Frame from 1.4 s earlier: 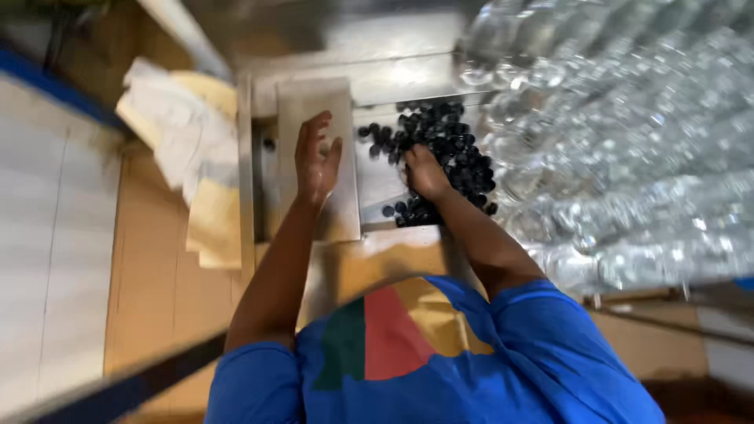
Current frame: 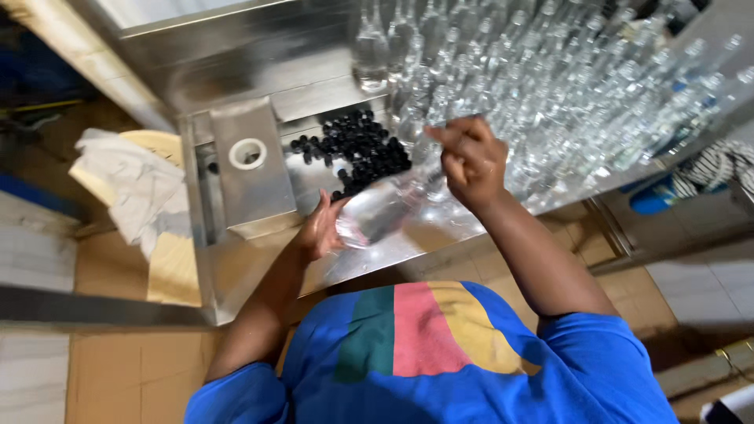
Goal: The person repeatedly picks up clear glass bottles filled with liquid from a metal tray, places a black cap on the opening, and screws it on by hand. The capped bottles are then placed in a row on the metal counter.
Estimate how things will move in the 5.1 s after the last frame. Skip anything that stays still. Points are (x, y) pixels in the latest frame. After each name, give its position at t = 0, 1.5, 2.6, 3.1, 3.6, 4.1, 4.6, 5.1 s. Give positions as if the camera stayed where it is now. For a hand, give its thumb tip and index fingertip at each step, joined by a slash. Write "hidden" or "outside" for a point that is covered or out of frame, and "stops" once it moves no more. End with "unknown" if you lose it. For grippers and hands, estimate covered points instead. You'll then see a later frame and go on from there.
clear glass bottle: (383, 208) (319, 96) (246, 43) (173, 67) (179, 92) stops
black bottle cap: hidden (409, 85) hidden (139, 30) (128, 31) stops
left hand: (321, 190)/(358, 198) (290, 135)/(273, 82) (289, 83)/(235, 21) (210, 80)/(161, 56) (209, 126)/(176, 127) (224, 153)/(229, 159) (402, 172)/(403, 144) (365, 181)/(355, 166)
right hand: (455, 147)/(430, 137) (419, 86)/(425, 106) (227, 3)/(243, 12) (297, 98)/(302, 79) (291, 171)/(292, 168) (324, 164)/(332, 152) (395, 151)/(391, 128) (440, 117)/(447, 116)

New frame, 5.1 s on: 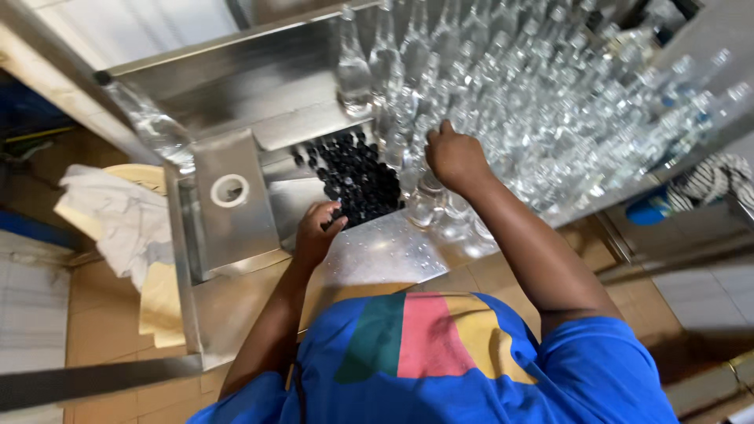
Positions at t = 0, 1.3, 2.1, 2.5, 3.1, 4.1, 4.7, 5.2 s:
clear glass bottle: (429, 194) (305, 190) (313, 164) (217, 103) (199, 110) (198, 118) stops
clear glass bottle: hidden hidden hidden hidden hidden hidden (469, 229) (356, 201)
black bottle cap: hidden (367, 157) (376, 123) (210, 44) (171, 79) hidden (162, 72) (162, 72)
black bottle cap: hidden hidden hidden hidden hidden (625, 172) (511, 163) (427, 157)
left hand: (354, 218)/(344, 202) (255, 176)/(265, 186) (293, 209)/(268, 182) (244, 139)/(203, 121) (214, 111)/(168, 91) (377, 202)/(363, 189) (373, 212)/(361, 207) (306, 194)/(316, 204)
right hand: (428, 152)/(435, 150) (360, 166)/(374, 151) (374, 133)/(380, 131) (228, 57)/(225, 51) (218, 109)/(226, 97) (581, 160)/(591, 164) (492, 227)/(492, 221) (426, 137)/(414, 133)

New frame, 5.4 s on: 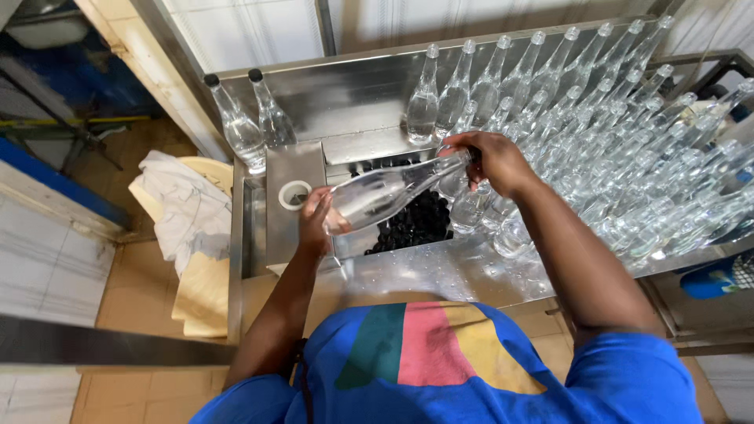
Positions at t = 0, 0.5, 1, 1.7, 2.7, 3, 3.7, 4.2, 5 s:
clear glass bottle: (383, 194) (378, 163) (369, 190) (343, 108) (305, 115) stops
clear glass bottle: hidden hidden hidden hidden hidden hidden (603, 239) (439, 256) (360, 194)
black bottle cap: (471, 154) (456, 121) (446, 164) hidden (292, 71) stops
black bottle cap: hidden hidden hidden hidden hidden (446, 200) (482, 206) (520, 211) (434, 167)
left hand: (332, 197)/(334, 190) (321, 165)/(326, 166) (317, 165)/(344, 203) (337, 153)/(305, 111) (350, 141)/(337, 131) (386, 189)/(383, 182) (429, 235)/(424, 225) (406, 234)/(422, 257) (317, 193)/(311, 187)
right hand: (477, 145)/(454, 146) (447, 108)/(437, 113) (432, 163)/(454, 152) (378, 53)/(388, 53) (373, 197)/(373, 192) (433, 201)/(437, 189) (621, 205)/(636, 205) (509, 205)/(502, 197) (420, 177)/(427, 170)

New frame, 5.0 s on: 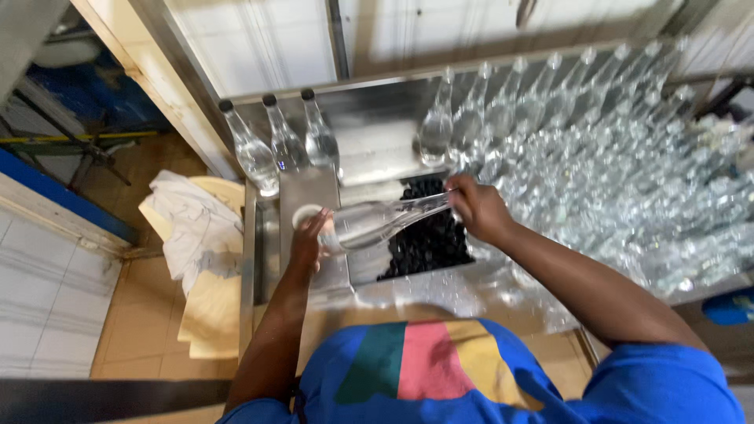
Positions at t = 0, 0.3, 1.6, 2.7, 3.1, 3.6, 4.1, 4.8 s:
clear glass bottle: (375, 221) (378, 206) (352, 142) stops
clear glass bottle: hidden hidden hidden (539, 257) (439, 263) (375, 235) (384, 249) (401, 202)
black bottle cap: (454, 198) (464, 186) hidden (347, 92) stops
black bottle cap: hidden hidden hidden hidden hidden (463, 198) (467, 220) (484, 157)
left hand: (331, 220)/(324, 212) (340, 201)/(330, 197) (361, 210)/(351, 191) (400, 254)/(390, 240) (377, 239)/(396, 251) (324, 240)/(318, 226) (332, 256)/(337, 232) (383, 245)/(375, 230)
right hand: (439, 208)/(446, 199) (455, 181)/(459, 195) (359, 201)/(363, 196) (558, 233)/(559, 224) (524, 223)/(506, 206) (465, 209)/(455, 193) (463, 212)/(463, 222) (477, 151)/(472, 160)

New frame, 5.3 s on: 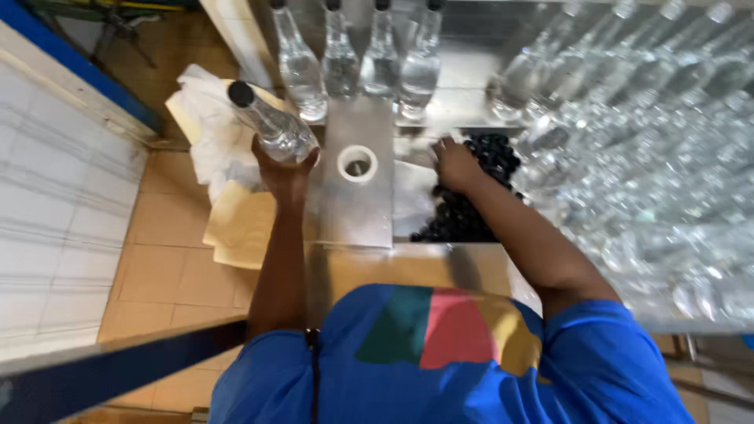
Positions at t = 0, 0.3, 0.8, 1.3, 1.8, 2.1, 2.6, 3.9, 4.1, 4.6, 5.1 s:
clear glass bottle: (278, 130) (298, 112) stops
clear glass bottle: hidden hidden hidden hidden (658, 249) (603, 275) (467, 240) (445, 221) (427, 214) (378, 245) (285, 186)
black bottle cap: (240, 93) (277, 73) (289, 76) stops
black bottle cap: hidden hidden hidden outside (697, 239) (655, 242) (587, 247) (542, 191) (536, 184) (462, 192) (280, 152)
left hand: (324, 146)/(250, 123) (325, 126)/(267, 97) (319, 141)/(279, 106) (291, 140)/(253, 130) (383, 186)/(358, 168) (460, 227)/(466, 233) (406, 209)/(404, 202) (378, 198)/(387, 198) (371, 230)/(365, 203) (363, 310)/(356, 301) (318, 201)/(256, 185)
right hand: (424, 155)/(420, 138) (448, 189)/(445, 187) (461, 205)/(459, 194) (718, 208)/outside (694, 231)/(703, 228) (639, 263)/(632, 244) (595, 218)/(567, 208) (558, 189)/(555, 199) (539, 164)/(537, 192) (447, 187)/(471, 196) (281, 171)/(287, 162)

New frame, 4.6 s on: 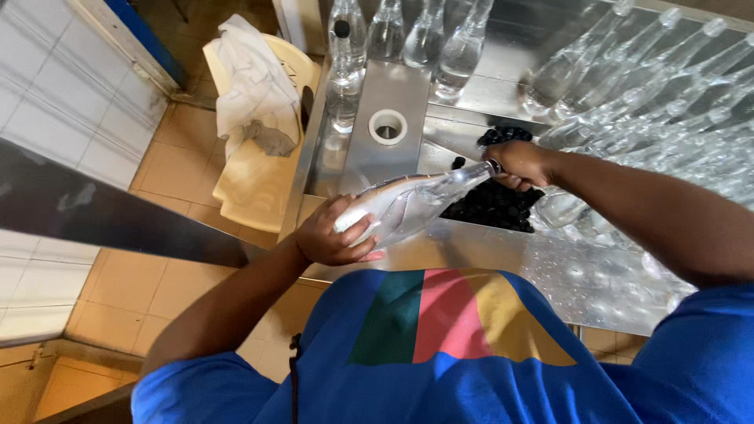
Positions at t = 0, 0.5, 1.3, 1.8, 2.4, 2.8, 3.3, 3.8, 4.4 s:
clear glass bottle: (406, 205) (327, 132) (340, 112) stops
clear glass bottle: hidden hidden hidden hidden (747, 310) (635, 290) (466, 200) (421, 185) (423, 216)
black bottle cap: (495, 167) (342, 84) (336, 81) (336, 73) stops
black bottle cap: hidden hidden hidden hidden hidden hidden (572, 178) (520, 158) (497, 186)
left hand: (384, 262)/(381, 250) (349, 159)/(293, 131) (360, 131)/(327, 99) (341, 124)/(320, 101) (514, 202)/(509, 187) (520, 221)/(508, 218) (406, 194)/(401, 182) (369, 177)/(367, 175) (401, 269)/(405, 256)
right hand: (477, 166)/(499, 177) (331, 111)/(338, 104) (431, 166)/(425, 160) (526, 210)/(529, 199) outside (685, 280)/(686, 276) (579, 181)/(561, 167) (514, 149)/(504, 152) (478, 176)/(499, 192)

